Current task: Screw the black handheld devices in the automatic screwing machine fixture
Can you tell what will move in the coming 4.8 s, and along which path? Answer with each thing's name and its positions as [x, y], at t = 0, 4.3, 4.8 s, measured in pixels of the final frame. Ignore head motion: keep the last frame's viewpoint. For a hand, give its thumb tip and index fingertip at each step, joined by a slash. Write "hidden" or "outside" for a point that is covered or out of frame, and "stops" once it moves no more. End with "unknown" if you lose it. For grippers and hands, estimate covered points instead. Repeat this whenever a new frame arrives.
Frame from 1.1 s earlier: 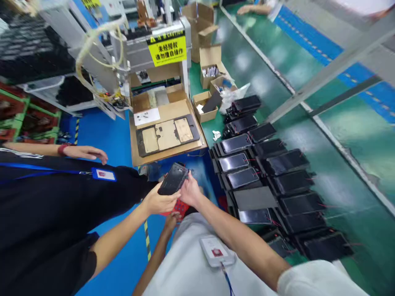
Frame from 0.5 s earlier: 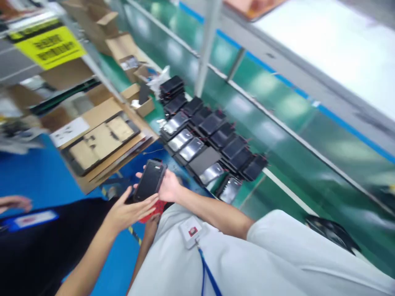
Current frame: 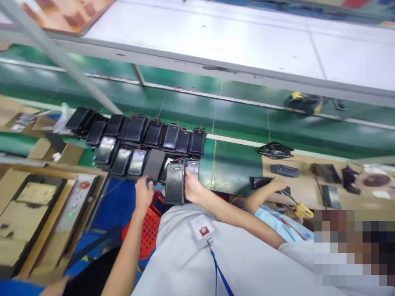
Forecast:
black handheld device: [175, 183] hidden [190, 175]
left hand: [152, 177]/[147, 172] [165, 202]/[165, 201] [164, 198]/[164, 199]

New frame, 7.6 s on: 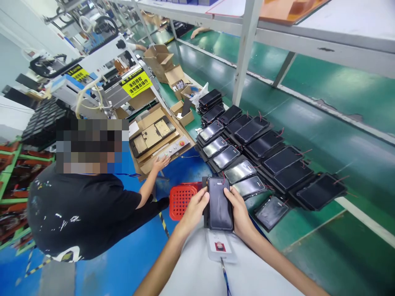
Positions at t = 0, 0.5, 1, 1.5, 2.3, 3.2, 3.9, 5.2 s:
black handheld device: [220, 203] [226, 204] [227, 207] [224, 207] [240, 207] outside [322, 294] outside
dark gray foam sheet: [207, 206] [212, 204] [213, 206] [211, 207] [232, 241] outside outside outside
left hand: [209, 192]/[213, 184] [216, 193]/[218, 184] [217, 197]/[221, 190] [216, 198]/[218, 192] [227, 218]/[231, 207] outside/[274, 269] outside/[292, 270] outside
right hand: [225, 188]/[222, 189] [232, 189]/[229, 190] [233, 191]/[228, 190] [232, 192]/[224, 190] [260, 195]/[244, 185] [381, 288]/[327, 247] [377, 270]/[332, 241] [311, 283]/[323, 234]

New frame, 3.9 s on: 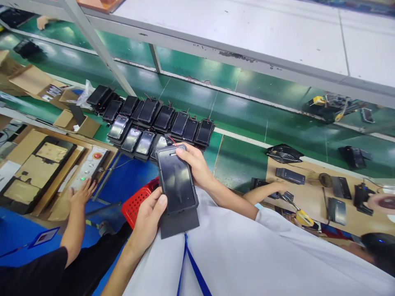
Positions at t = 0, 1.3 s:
left hand: [166, 194]/[174, 182] [166, 196]/[174, 203]
right hand: [176, 148]/[171, 150] [170, 178]/[174, 150]

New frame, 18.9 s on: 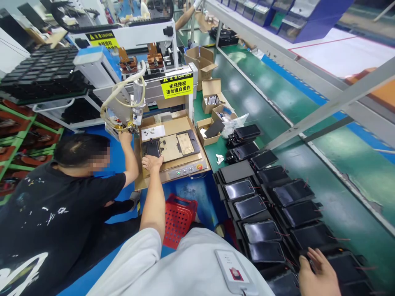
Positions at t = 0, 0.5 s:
right hand: [301, 253]/[305, 245] [289, 246]/[289, 240]

